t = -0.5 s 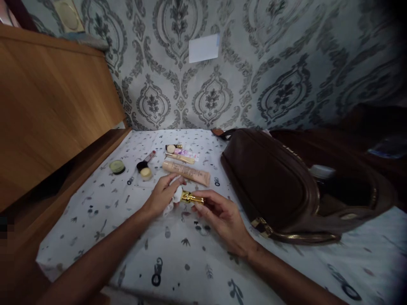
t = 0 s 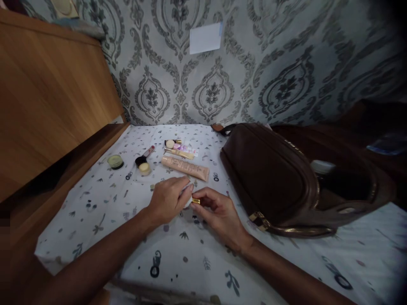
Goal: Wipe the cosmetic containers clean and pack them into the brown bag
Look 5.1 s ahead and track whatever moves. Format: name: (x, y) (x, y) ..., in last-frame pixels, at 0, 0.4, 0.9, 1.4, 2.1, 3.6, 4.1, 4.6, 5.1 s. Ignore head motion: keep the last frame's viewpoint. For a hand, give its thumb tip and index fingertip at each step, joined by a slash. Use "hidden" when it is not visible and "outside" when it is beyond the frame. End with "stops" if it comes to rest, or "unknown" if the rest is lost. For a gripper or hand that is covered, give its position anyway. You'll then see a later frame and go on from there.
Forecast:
gold cosmetic tube: (195, 201) (191, 194) (193, 201) (189, 189) (191, 199) hidden hidden hidden hidden
white wipe cloth: (188, 200) (174, 195) (187, 200) (167, 191) (175, 181) (277, 206) (294, 201) (316, 196) (306, 199)
left hand: (189, 184)/(184, 195) (183, 173)/(184, 182) (188, 184)/(183, 194) (182, 171)/(182, 171) (178, 173)/(180, 169) (266, 211)/(278, 187) unknown
right hand: (190, 202)/(191, 199) (194, 198)/(194, 191) (191, 203)/(190, 200) (195, 194)/(199, 195) (195, 192)/(194, 203) unknown

